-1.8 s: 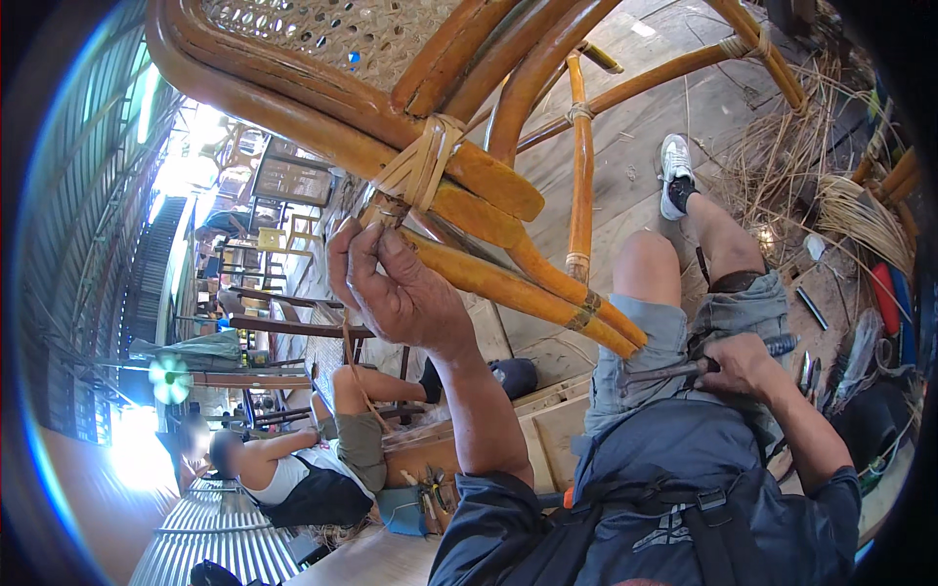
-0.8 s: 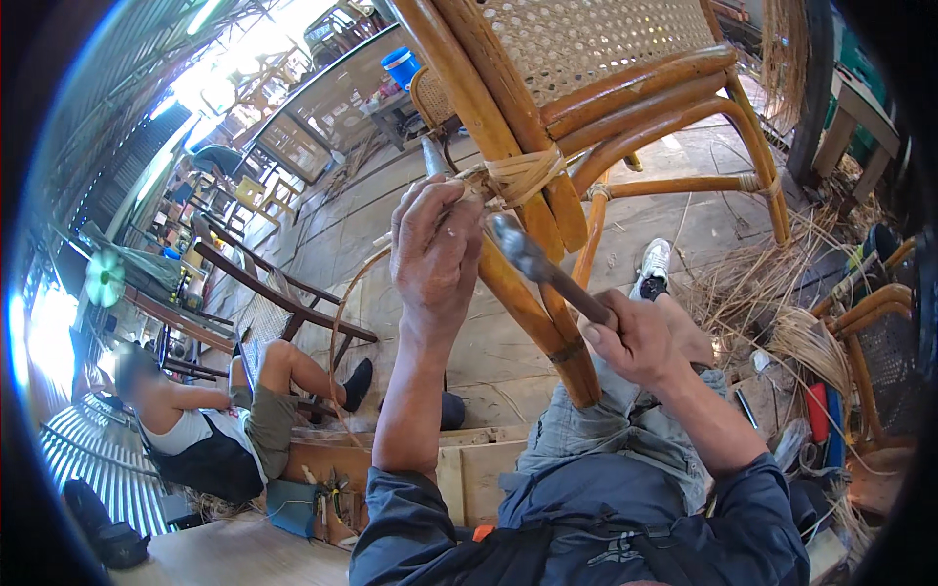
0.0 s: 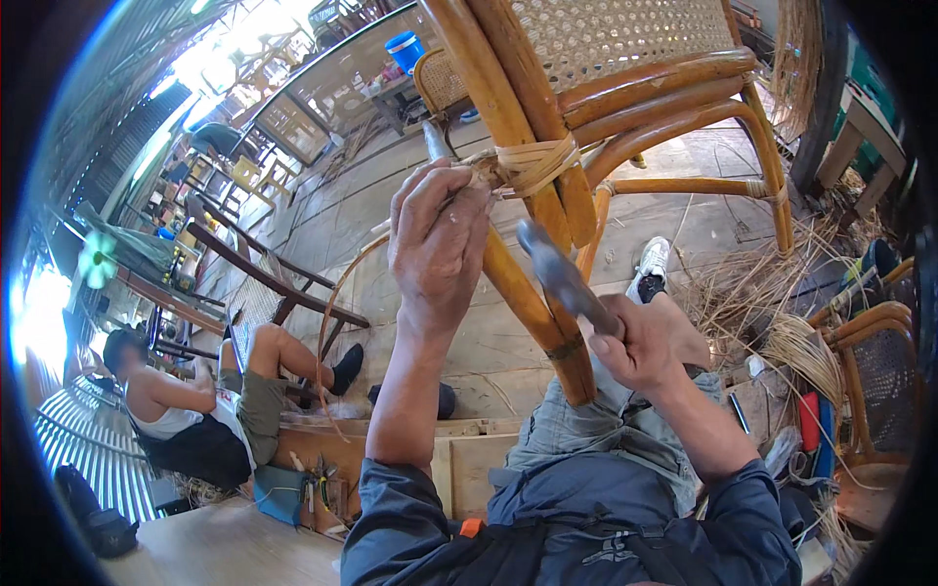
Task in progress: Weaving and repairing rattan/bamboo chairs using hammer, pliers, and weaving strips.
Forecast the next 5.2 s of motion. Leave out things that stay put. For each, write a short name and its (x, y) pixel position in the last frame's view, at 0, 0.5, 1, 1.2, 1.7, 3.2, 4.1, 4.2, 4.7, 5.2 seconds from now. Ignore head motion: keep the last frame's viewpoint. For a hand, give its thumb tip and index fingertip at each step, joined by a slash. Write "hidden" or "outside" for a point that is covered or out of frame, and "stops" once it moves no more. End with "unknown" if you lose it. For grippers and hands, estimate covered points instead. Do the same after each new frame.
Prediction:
hammer with dark wrapped handle: (579, 297) (561, 268) (618, 292) (600, 296) (581, 296) (578, 274) (563, 247) (578, 273) (576, 286) (600, 309)
rattan bench frame with woven cane back: (564, 117) (559, 116) (561, 121) (563, 118) (571, 116) (568, 114) (576, 115) (581, 117) (585, 117) (573, 119)
bunch of pale rattan binding strips: (475, 171) (469, 169) (436, 201) (434, 200) (444, 196) (460, 187) (463, 189) (466, 188) (467, 187) (458, 194)
left hand: (481, 212)/(482, 191) (479, 209)/(477, 194) (442, 218)/(411, 192) (444, 217)/(425, 220) (448, 213)/(428, 216) (462, 213)/(470, 153) (463, 216)/(477, 161) (463, 215)/(477, 159) (463, 214)/(477, 159) (457, 219)/(466, 144)
right hand: (584, 337)/(591, 321) (585, 317)/(591, 304) (617, 329)/(623, 322) (608, 324)/(615, 304) (590, 321)/(603, 296) (579, 305)/(594, 291) (579, 291)/(593, 281) (582, 300)/(597, 292) (578, 301)/(592, 296) (604, 342)/(614, 327)

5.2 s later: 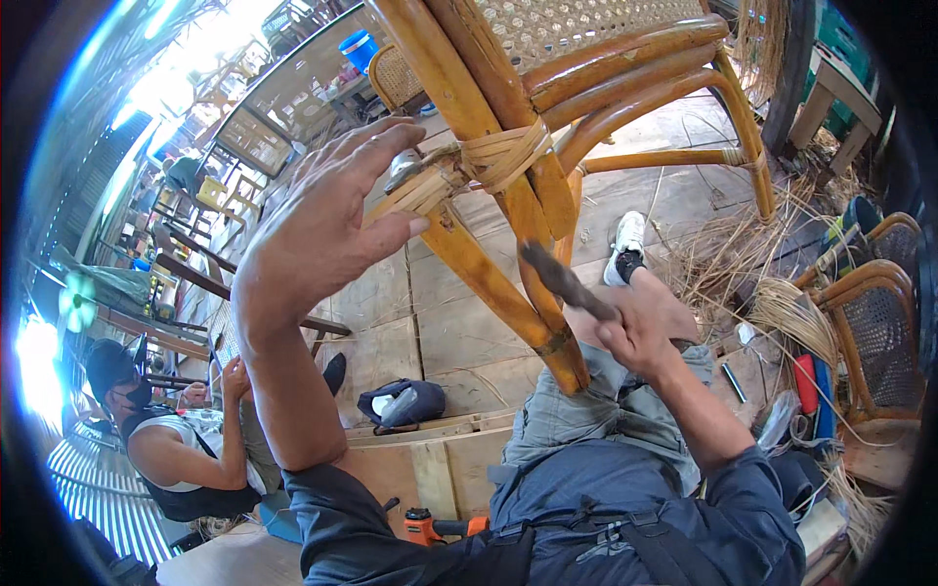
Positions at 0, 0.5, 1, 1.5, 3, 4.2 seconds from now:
hammer with dark wrapped handle: (580, 296) (603, 419) (672, 418) (657, 424) hidden (621, 390)
rattan bench frame with woven cane back: (535, 100) (466, 129) (466, 129) (466, 129) (497, 121) (489, 110)
bunch of pale rattan binding strips: (415, 193) (378, 215) (378, 215) (378, 215) (378, 215) (414, 183)
left hand: (415, 222)/(416, 139) (575, 496)/(601, 448) (686, 400)/(688, 393) (698, 403)/(700, 398) (544, 391)/(553, 379) (407, 202)/(405, 189)
right hand: (588, 329)/(596, 313) (616, 428)/(627, 415) (744, 423)/(747, 418) (736, 421)/(739, 420) (529, 138)/(468, 143) (638, 415)/(618, 412)

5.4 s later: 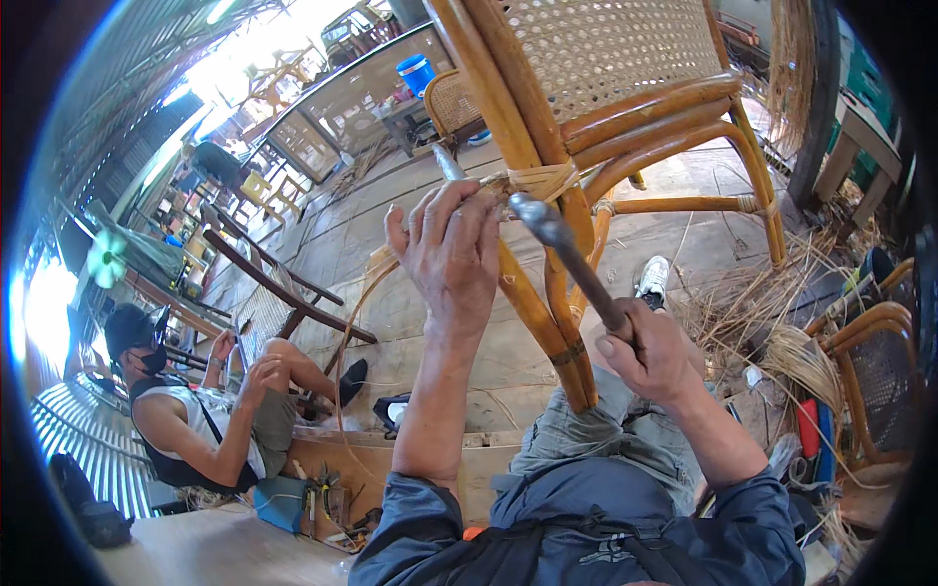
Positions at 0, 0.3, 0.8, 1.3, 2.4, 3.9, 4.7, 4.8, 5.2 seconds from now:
hammer with dark wrapped handle: (589, 286) (593, 269) (644, 309) (636, 316) (662, 284) (585, 448) stops
cutting pliers with tan handles: hidden hidden hidden hidden hidden (708, 487) (549, 350) (545, 335) (530, 280)
rattan bench frame with woven cane back: (572, 139) (574, 141) (582, 138) (581, 137) (598, 134) (574, 156) stops
bunch of pale rattan binding strips: (384, 261) (388, 256) (480, 203) (484, 204) (507, 189) hidden (440, 233) stops
left hand: (491, 216)/(487, 200) (496, 213)/(488, 199) (459, 232)/(470, 185) (462, 229)/(471, 189) (488, 220)/(497, 202) unknown
right hand: (594, 344)/(608, 321) (597, 333)/(612, 310) (617, 363)/(620, 337) (605, 350)/(606, 330) (642, 339)/(646, 323) (705, 501)/(723, 501) (553, 401)/(534, 393) (550, 387)/(526, 376) (531, 331)/(508, 321)

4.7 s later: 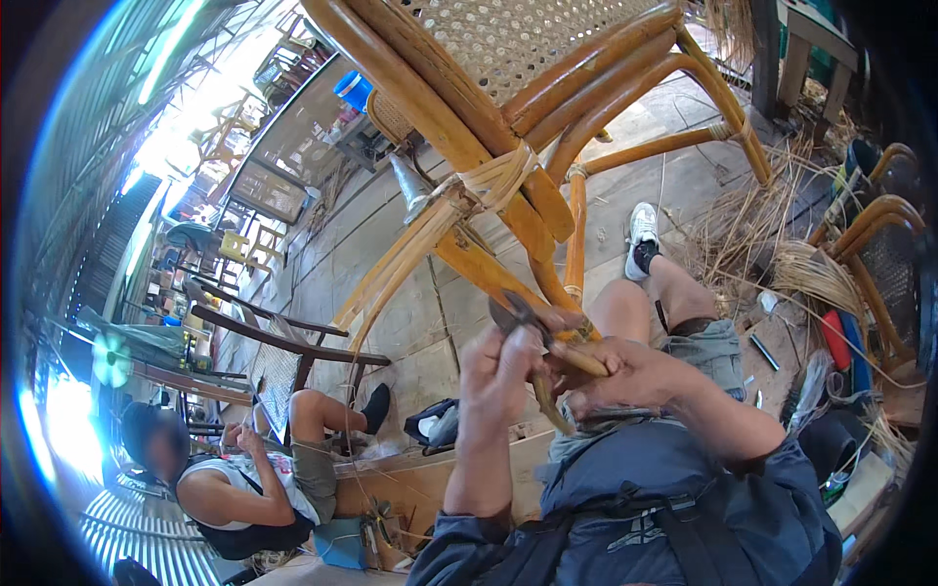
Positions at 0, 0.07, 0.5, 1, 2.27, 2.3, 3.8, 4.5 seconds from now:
hammer with dark wrapped handle: (616, 418) (616, 418) (616, 418) (616, 418) (616, 418) (616, 418) (647, 357) (582, 231)
cutting pliers with tan handles: (539, 352) (532, 338) (501, 286) (496, 283) hidden hidden hidden hidden
bunch of pale rattan binding strips: (403, 256) (403, 256) (403, 256) (417, 235) (302, 509) (311, 508) (427, 221) (431, 213)
left hand: (524, 324)/(554, 315) (510, 305)/(541, 299) (470, 307)/(462, 309) (409, 245)/(399, 263) (556, 384)/(546, 362) (555, 385)/(546, 364) (408, 242)/(396, 252) (413, 245)/(401, 240)
right hand: (563, 395)/(543, 389) (556, 382)/(530, 374) (521, 331)/(497, 323) (518, 317)/(489, 300) (748, 366)/(730, 372) (754, 365)/(737, 370) (668, 386)/(663, 372) (602, 286)/(609, 270)

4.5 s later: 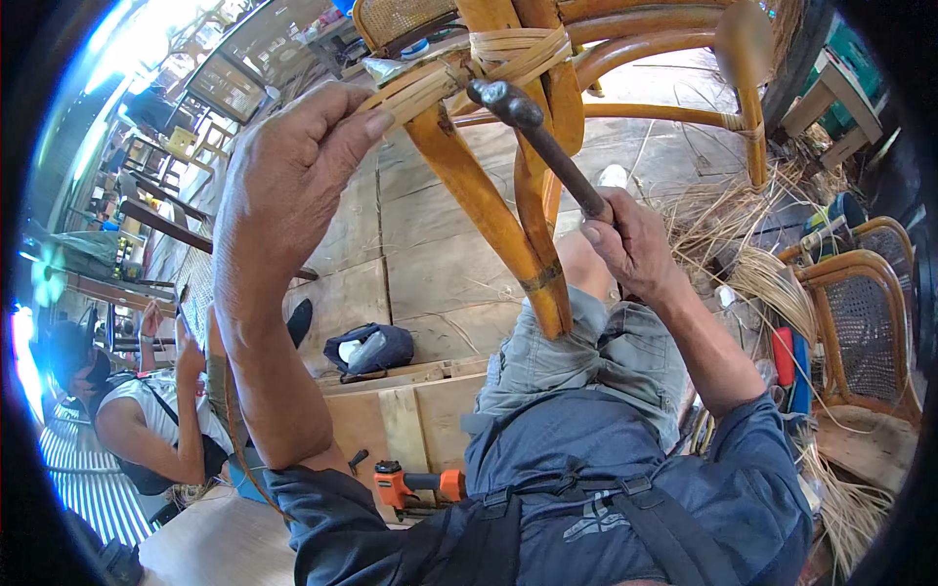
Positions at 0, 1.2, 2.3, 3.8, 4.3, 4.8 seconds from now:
rattan bench frame with woven cane back: (557, 66) (557, 66) (563, 47) (653, 42) (659, 34) (675, 53)
bunch of pale rattan binding strips: (410, 95) (404, 96) (723, 221) stops
left hand: (383, 118)/(367, 116) (376, 122)/(363, 124) (514, 216)/(477, 173) (446, 3)/outside outside (519, 21)/(544, 22)
right hand: (584, 228)/(592, 214) (570, 222)/(579, 213) (686, 403)/(693, 405) (749, 158)/(708, 127) (748, 189)/(718, 157) (728, 249)/(698, 230)

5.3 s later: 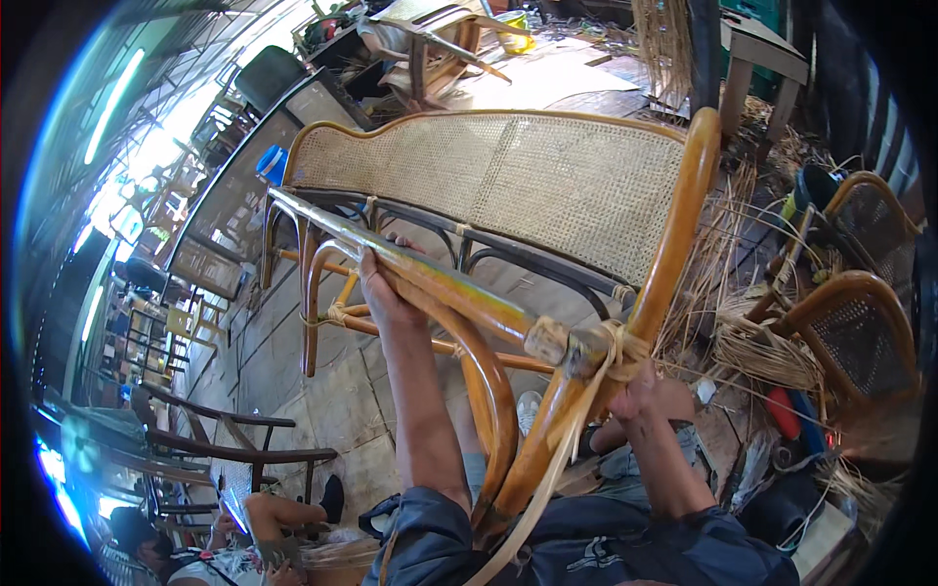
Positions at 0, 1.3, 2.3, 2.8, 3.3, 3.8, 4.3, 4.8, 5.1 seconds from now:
rattan bench frame with woven cane back: (484, 256) (423, 291) (478, 360) (454, 329) (466, 323) (476, 316) (498, 296) (509, 287) (476, 300)
left hand: (369, 244)/(393, 236) (463, 393)/(445, 368) (438, 497)/(408, 479) (427, 404)/(435, 407) (451, 314)/(460, 315) (444, 323)/(457, 322) (416, 315)/(428, 315) (414, 314)/(430, 316) (424, 313)/(435, 312)
right hand: (636, 330)/(605, 324) (583, 267)/(584, 262) (625, 309)/(626, 300) (620, 313)/(621, 304) (620, 315)/(622, 310) (621, 317)/(622, 312) (624, 323)/(624, 315) (628, 327)/(628, 317) (636, 320)/(632, 313)

